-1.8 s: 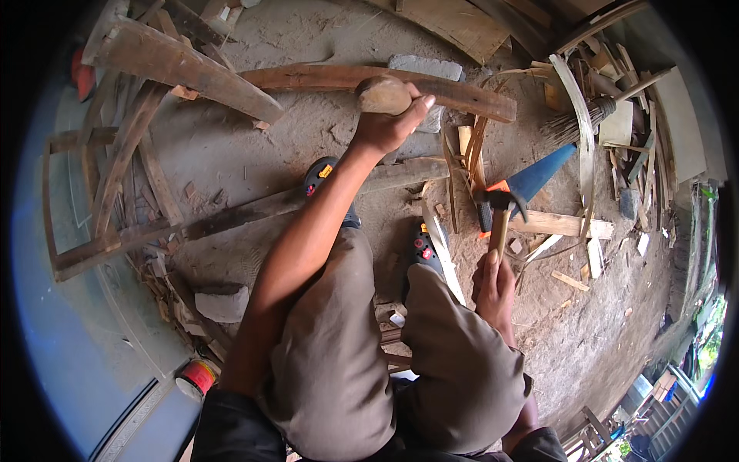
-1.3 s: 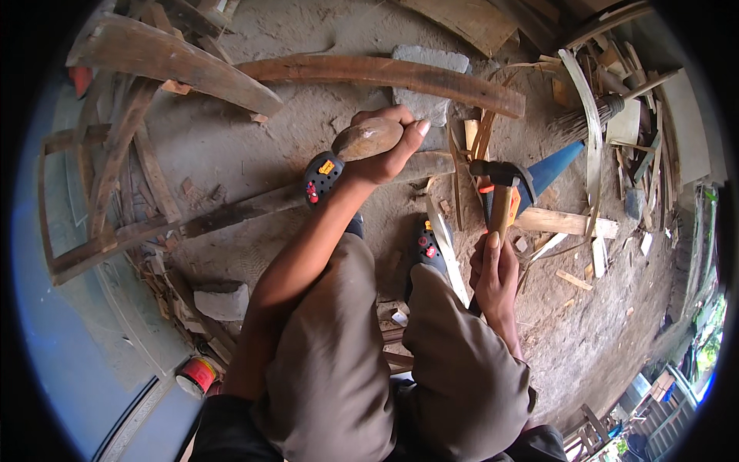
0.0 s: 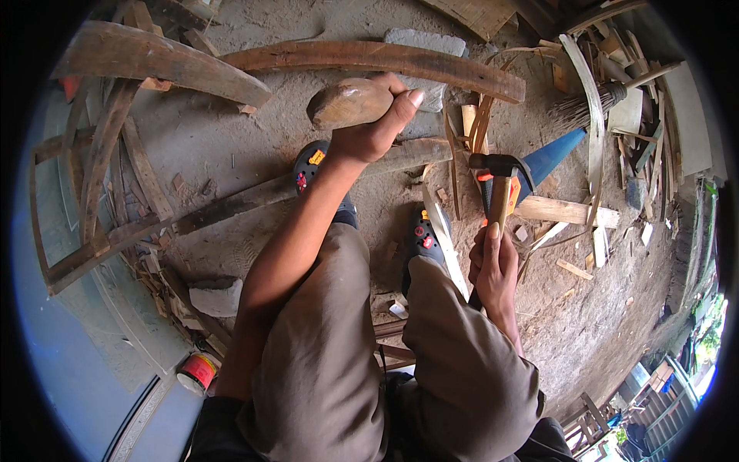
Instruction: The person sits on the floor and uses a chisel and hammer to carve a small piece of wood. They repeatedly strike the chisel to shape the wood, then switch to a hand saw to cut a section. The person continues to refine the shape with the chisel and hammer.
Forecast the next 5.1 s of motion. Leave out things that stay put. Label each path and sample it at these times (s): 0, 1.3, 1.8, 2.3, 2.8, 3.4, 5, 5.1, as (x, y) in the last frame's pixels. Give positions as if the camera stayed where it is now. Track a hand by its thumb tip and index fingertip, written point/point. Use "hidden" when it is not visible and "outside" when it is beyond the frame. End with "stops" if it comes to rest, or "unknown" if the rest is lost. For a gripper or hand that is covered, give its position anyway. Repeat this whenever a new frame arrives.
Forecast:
claw hammer with wooden handle: (500, 194) (518, 135) (387, 82) (378, 142) (558, 74) (472, 230) (469, 221) (469, 221)
machete with wooden handle: (360, 106) (347, 117) (337, 121) (331, 138) (325, 100) (318, 103) (270, 157) (272, 156)
left hand: (417, 97)/(405, 108) (411, 110)/(404, 121) (420, 107)/(409, 119) (418, 110)/(405, 119) (385, 76)/(380, 99) (324, 75)/(322, 92) (213, 121)/(225, 141) (214, 121)/(227, 141)
right hand: (497, 227)/(478, 247) (501, 185)/(488, 198) (454, 191)/(472, 178) (441, 205)/(458, 187) (522, 154)/(514, 166) (472, 252)/(481, 251) (414, 130)/(416, 125) (412, 139)/(413, 132)

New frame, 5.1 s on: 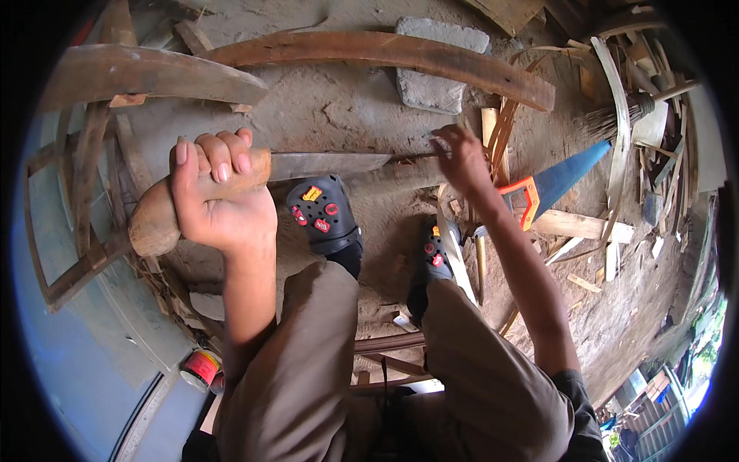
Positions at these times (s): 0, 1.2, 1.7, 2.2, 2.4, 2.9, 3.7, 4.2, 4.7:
machete with wooden handle: (263, 170) (440, 210) (499, 199) (568, 201) (563, 211) stops
hand saw with orange handle: (551, 186) (551, 186) (551, 186) (551, 186) (551, 186) (552, 178) (581, 193) (571, 167) (571, 167)
long notched wooden beam: (352, 185) (352, 185) (352, 185) (330, 187) (341, 193) (347, 176) (325, 110) (324, 126) (335, 122)
left hand: (181, 153)/(200, 176) (435, 289)/(452, 268) (381, 186)/(370, 136) (395, 191)/(384, 152) (395, 202)/(386, 163) (394, 167)/(382, 144) (372, 100)/(338, 78) (361, 136)/(330, 114) (359, 138)/(331, 117)
right hand: (425, 141)/(427, 133) (440, 222)/(415, 234) (481, 245)/(485, 234) (539, 230)/(552, 229) (535, 232)/(550, 236) (491, 204)/(513, 191) (542, 232)/(540, 234) (494, 158)/(531, 130) (476, 76)/(488, 36)

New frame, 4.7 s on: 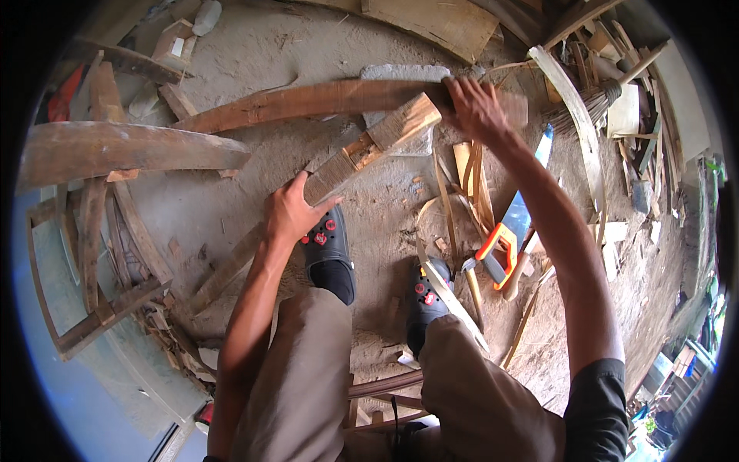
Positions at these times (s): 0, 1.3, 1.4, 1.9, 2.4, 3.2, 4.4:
hand saw with orange handle: (517, 217) (517, 217) (517, 217) (530, 203) (522, 212) (394, 183) (411, 207)
long notched wooden beam: (303, 199) (306, 199) (304, 202) (279, 188) (278, 193) (286, 202) (286, 204)
long reddish-brown wooden plank: (352, 96) (342, 74) stops
left hand: (338, 198)/(310, 180) (346, 196)/(319, 173) (346, 196)/(320, 176) (325, 172)/(292, 149) (327, 170)/(292, 149) (336, 191)/(306, 170) (357, 166)/(328, 145)
right hand: (442, 116)/(447, 73) (424, 173)/(441, 149) (436, 187)/(450, 169) (489, 241)/(503, 228) (495, 269)/(507, 252) (464, 274)/(467, 277) (474, 290)/(478, 294)

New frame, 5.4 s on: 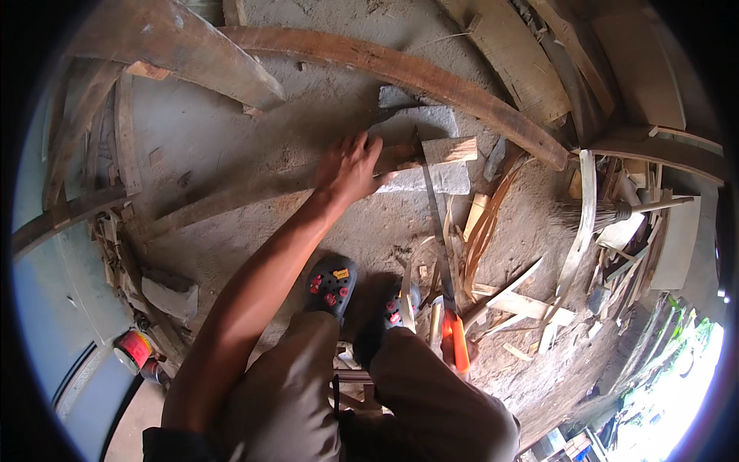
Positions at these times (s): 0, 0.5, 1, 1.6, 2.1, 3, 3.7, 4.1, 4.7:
hand saw with orange handle: (441, 248) (442, 249) (441, 234) (431, 180) (441, 202) (429, 212) (434, 234) (434, 236) (446, 249)
left hand: (390, 175)/(373, 139) (390, 174)/(370, 143) (390, 174)/(371, 138) (389, 173)/(368, 141) (386, 172)/(367, 136) (375, 132)/(351, 146) (369, 131)/(353, 148) (362, 137)/(354, 146) (361, 136)/(353, 140)
right hand: (442, 308)/(443, 315) (452, 304)/(456, 297) (448, 303)/(445, 299) (439, 277)/(436, 273) (437, 296)/(440, 298) (424, 300)/(429, 313) (433, 321)/(433, 328) (433, 309)/(433, 306) (449, 338)/(450, 345)

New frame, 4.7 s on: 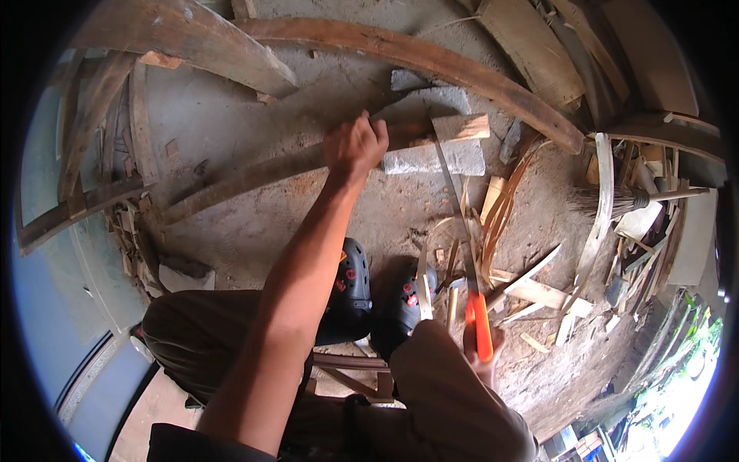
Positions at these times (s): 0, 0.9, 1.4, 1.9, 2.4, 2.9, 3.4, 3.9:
hand saw with orange handle: (461, 229) (455, 220) (450, 206) (446, 205) (435, 191) (422, 139) (425, 147) (435, 151)
long notched wooden beam: (319, 158) (320, 160) (323, 158) (325, 158) (335, 144) (334, 143) (333, 147) (323, 154)
left hand: (374, 119)/(366, 123) (376, 118)/(365, 124) (369, 124)/(363, 128) (367, 121)/(360, 127) (361, 119)/(354, 125) (357, 118)/(347, 122) (361, 119)/(354, 122) (367, 117)/(363, 120)
right hand: (465, 322)/(466, 329) (458, 284)/(459, 295) (454, 282)/(454, 275) (447, 277)/(447, 270) (443, 276)/(445, 279) (418, 212)/(424, 211) (439, 247)/(441, 249) (444, 246)/(448, 253)

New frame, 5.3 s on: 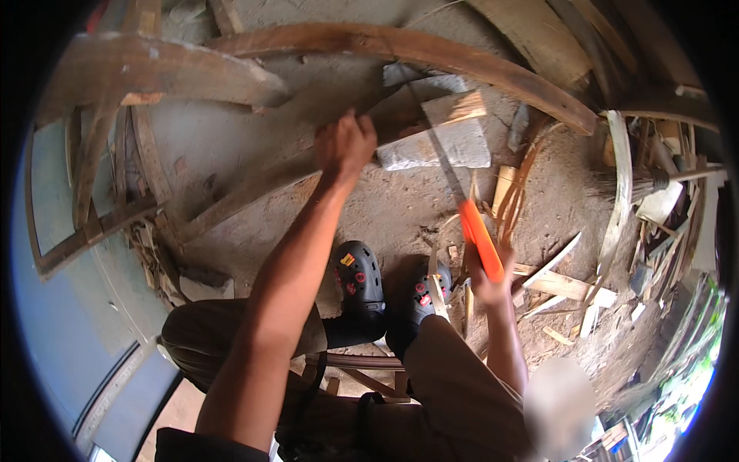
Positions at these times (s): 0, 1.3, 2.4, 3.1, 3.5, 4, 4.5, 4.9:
hand saw with orange handle: (448, 171) (438, 214) (475, 191) (442, 165) (453, 201) (446, 168) (440, 166) (452, 196)
long notched wooden beam: (321, 159) (329, 149) (325, 173) stops
left hand: (360, 116)/(356, 119) (347, 121)/(343, 123) (361, 125)/(347, 130) (361, 135)/(352, 153) (367, 132)/(354, 149) (362, 130)/(355, 155) stops
right hand: (466, 251)/(467, 259) (455, 306)/(454, 299) (487, 288)/(488, 276) (448, 250)/(453, 264) (463, 288)/(461, 286) (463, 265)/(462, 256) (449, 256)/(452, 262) (466, 284)/(466, 293)

